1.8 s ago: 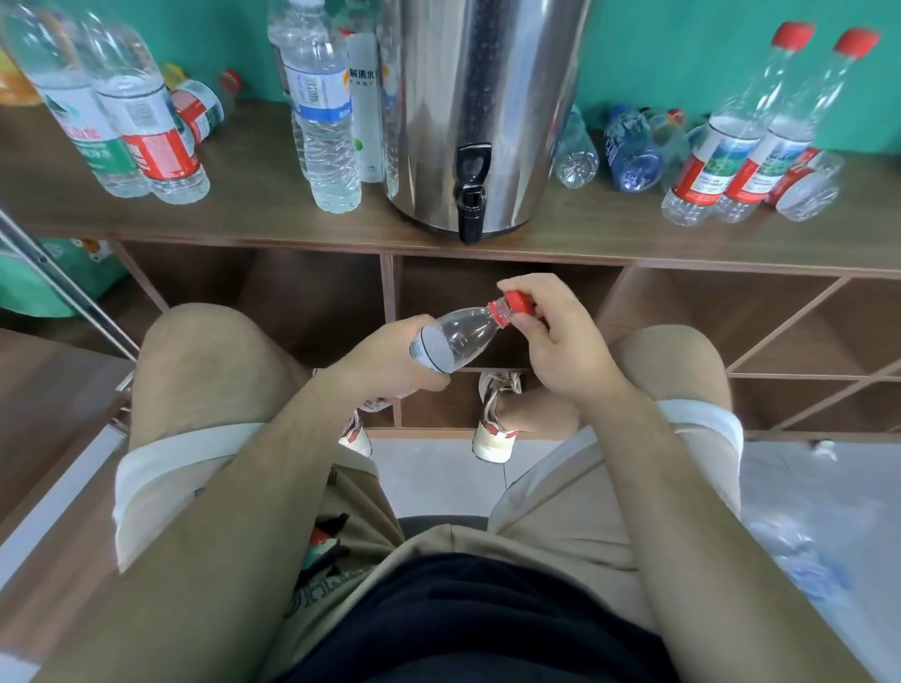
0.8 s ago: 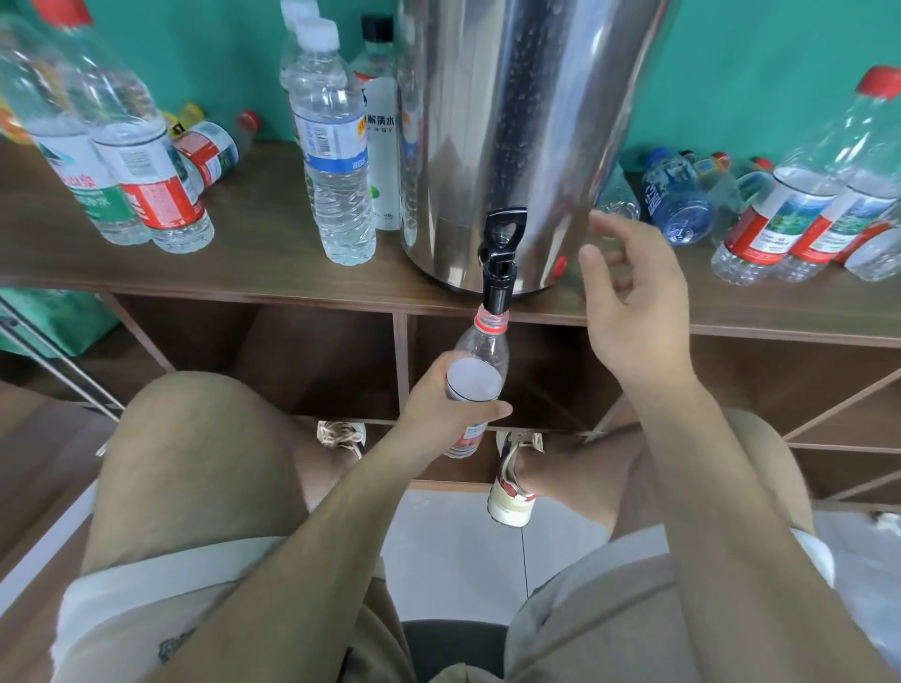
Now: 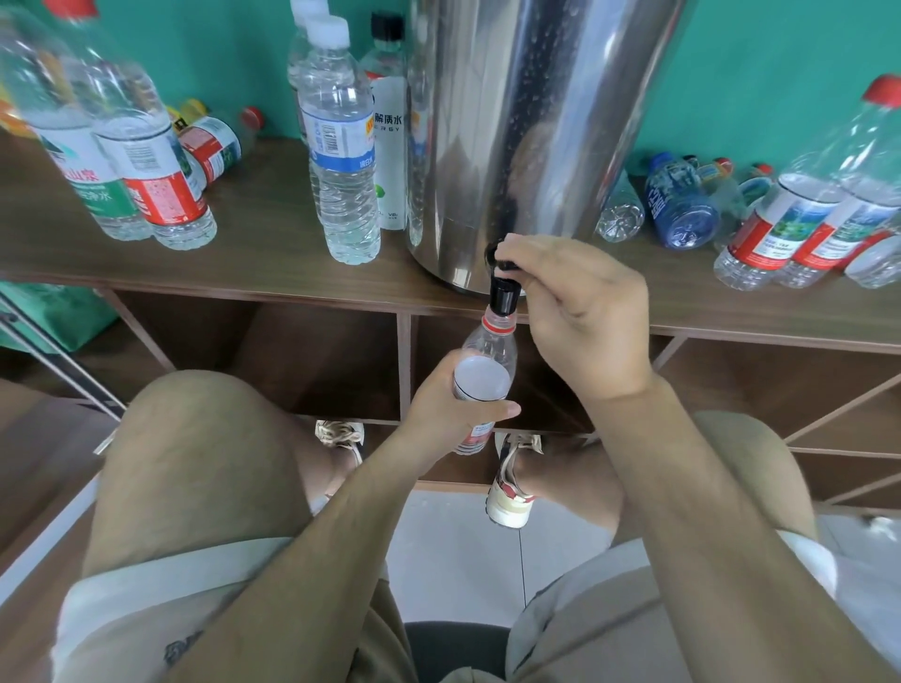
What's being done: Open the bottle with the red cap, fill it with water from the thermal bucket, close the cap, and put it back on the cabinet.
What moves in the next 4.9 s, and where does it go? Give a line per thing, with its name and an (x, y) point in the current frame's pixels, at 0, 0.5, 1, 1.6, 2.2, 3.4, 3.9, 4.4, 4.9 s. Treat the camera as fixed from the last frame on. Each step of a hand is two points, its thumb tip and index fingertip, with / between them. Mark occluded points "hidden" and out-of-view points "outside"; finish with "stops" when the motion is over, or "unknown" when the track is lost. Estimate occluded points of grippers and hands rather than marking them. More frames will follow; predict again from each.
black tap lever: (507, 259) (525, 286) stops
right hand: (541, 264)/(516, 248) (512, 295)/(521, 272) (539, 294)/(518, 273) (547, 289)/(519, 272) stops

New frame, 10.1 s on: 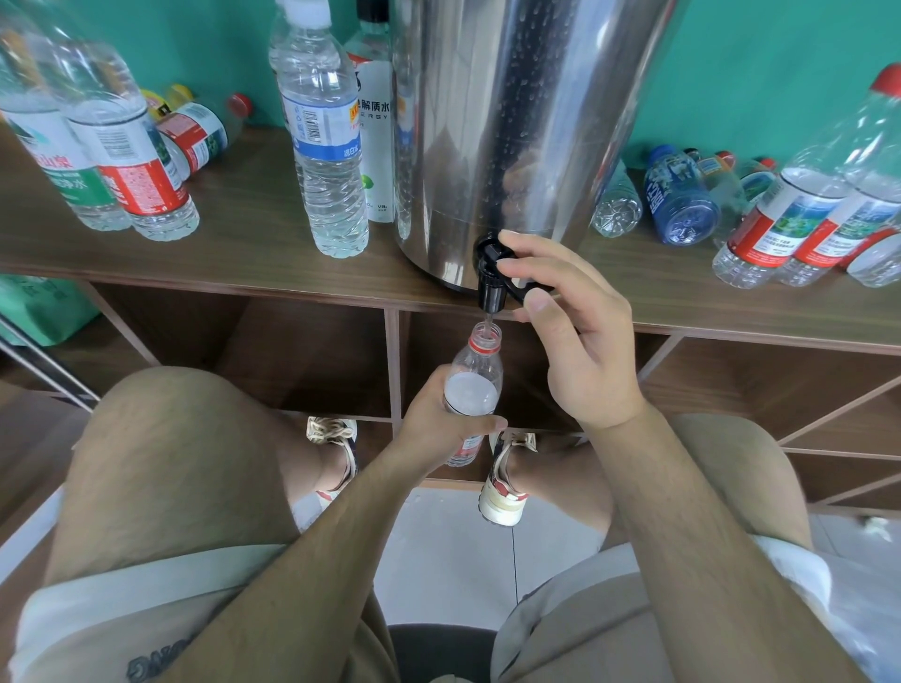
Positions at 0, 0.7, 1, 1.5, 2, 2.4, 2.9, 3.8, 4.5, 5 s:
black tap lever: (515, 282) (515, 281) (515, 281) (516, 281) (517, 281) (516, 281) (516, 281) (514, 282) (516, 275) (513, 250)
right hand: (532, 283)/(502, 263) (533, 286)/(503, 266) (533, 285)/(503, 265) (535, 286)/(504, 266) (534, 286)/(504, 267) (533, 286)/(503, 266) (533, 286)/(503, 266) (530, 292)/(502, 268) (537, 281)/(507, 266) (533, 243)/(508, 240)

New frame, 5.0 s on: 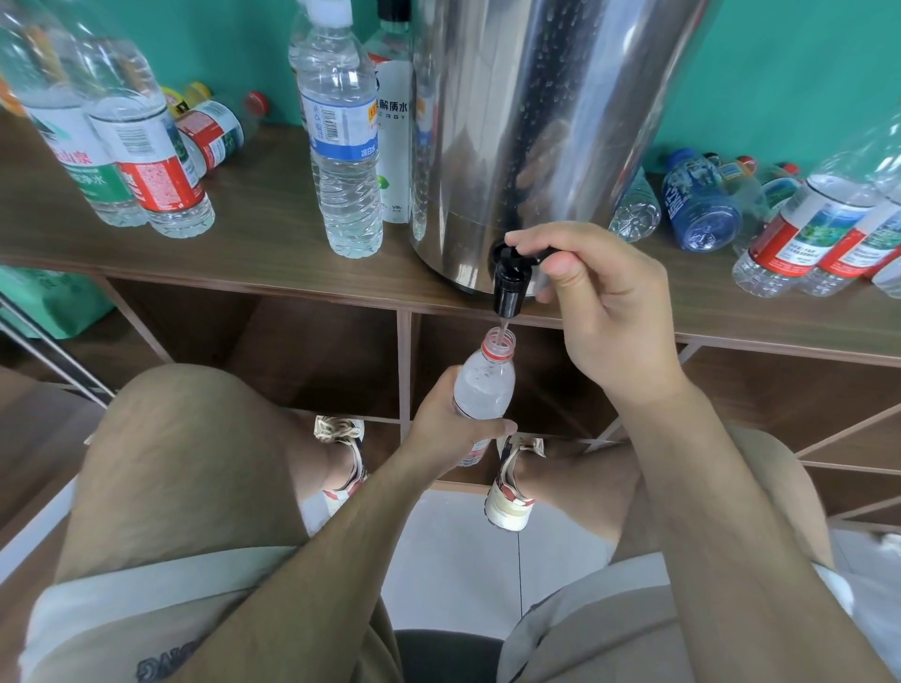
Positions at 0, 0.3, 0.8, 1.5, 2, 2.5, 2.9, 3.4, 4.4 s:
clear water bottle with red label: (483, 393) (482, 393) (479, 387) (479, 390) (484, 400) (489, 404) (501, 404) (515, 402) (270, 172)
red bottle cap: hidden hidden hidden (554, 324) (528, 351) (541, 358) (561, 359) (466, 274) outside
black tap lever: (531, 255) (522, 225) (517, 235) stops
left hand: (516, 420)/(482, 365) (515, 419)/(482, 367) (517, 415)/(484, 359) (513, 421)/(482, 373) (512, 434)/(486, 385) (512, 439)/(497, 394) (526, 445)/(516, 398) (541, 450)/(530, 407) (275, 199)/(187, 117)
right hand: (553, 248)/(527, 244) (535, 225)/(513, 198) (592, 279)/(606, 252) (543, 347)/(550, 311) (531, 373)/(514, 342) (528, 369)/(536, 361) (544, 366)/(557, 366) (597, 333)/(634, 406) (130, 26)/outside

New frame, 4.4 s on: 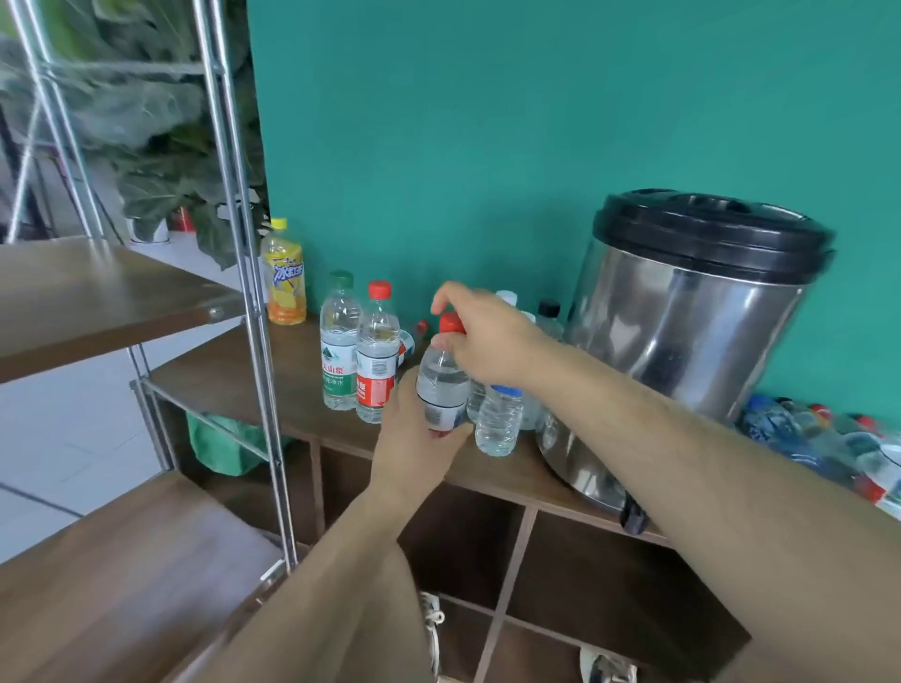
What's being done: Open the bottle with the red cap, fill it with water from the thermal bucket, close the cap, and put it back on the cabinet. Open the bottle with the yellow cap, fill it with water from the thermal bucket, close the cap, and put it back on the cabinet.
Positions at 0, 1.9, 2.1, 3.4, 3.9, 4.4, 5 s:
clear water bottle with red label: (442, 386) hidden (466, 296) stops
red bottle cap: (450, 324) hidden (469, 268) stops
clear water bottle with red label: (376, 359) (454, 352) stops
bottle with yellow and orange label: (376, 329) (376, 329) (376, 329) (382, 313) (420, 375) (591, 595) (559, 561)
yellow bottle cap: (385, 318) (385, 318) (385, 318) (382, 297) (408, 318) (631, 524) (626, 542)
left hand: (472, 421)/(431, 368) (461, 395)/(433, 365) (441, 398)/(415, 369) (379, 407)/(375, 382) (395, 375)/(422, 384) (627, 658)/(607, 577) (583, 606)/(587, 545)
right hand: (434, 337)/(437, 315) (461, 254)/(451, 220) (402, 311)/(385, 287) (372, 344)/(364, 330) (400, 421)/(405, 376) (672, 538)/(706, 574) (662, 537)/(689, 612)

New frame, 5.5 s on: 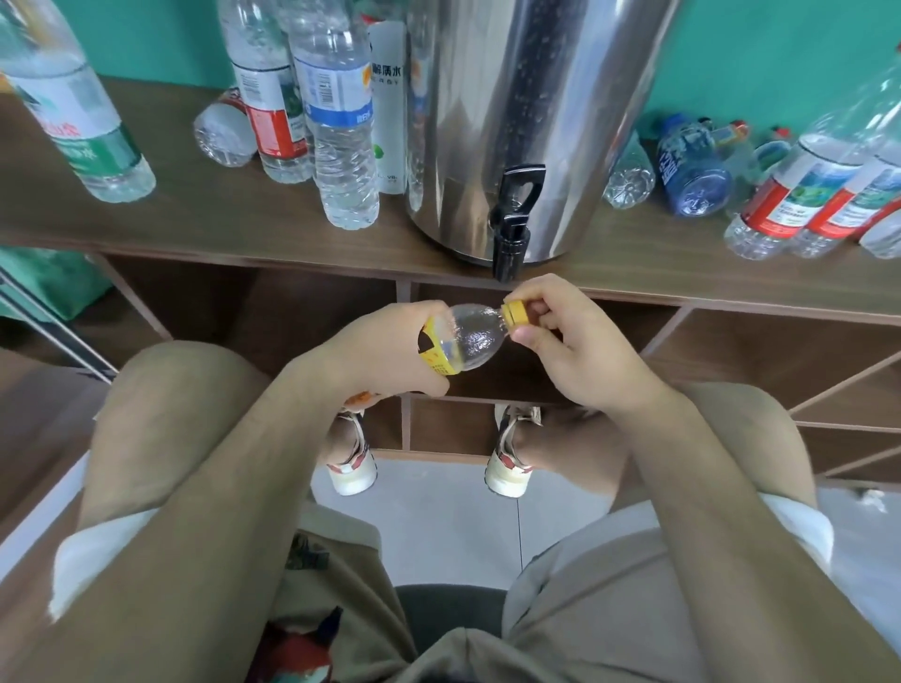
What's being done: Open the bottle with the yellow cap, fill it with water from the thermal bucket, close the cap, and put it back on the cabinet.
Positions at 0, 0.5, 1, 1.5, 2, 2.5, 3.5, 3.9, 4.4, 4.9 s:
black tap lever: (521, 189) (521, 189) (521, 189) (521, 189) (521, 189) (520, 186) (530, 226) (533, 240) stops
bottle with yellow and orange label: (429, 349) (435, 345) (438, 343) (451, 345) (478, 359) (483, 351) (485, 346) (485, 346) (483, 349) (484, 355)
yellow bottle cap: (515, 314) (516, 324) (520, 306) (542, 290) (599, 261) (600, 258) (603, 249) hidden hidden hidden
left hand: (443, 390)/(455, 341) (446, 377)/(450, 322) (450, 381)/(457, 330) (464, 384)/(473, 334) (517, 387)/(499, 331) (524, 383)/(500, 315) (525, 374)/(499, 306) (527, 373)/(499, 304) (522, 372)/(490, 307) (515, 379)/(489, 318)
right hand: (517, 333)/(511, 313) (515, 307)/(520, 323) (517, 325)/(515, 284) (547, 303)/(525, 286) (591, 267)/(611, 261) (511, 206)/(498, 133) (494, 262)/(504, 240) (543, 248)/(521, 231) stops

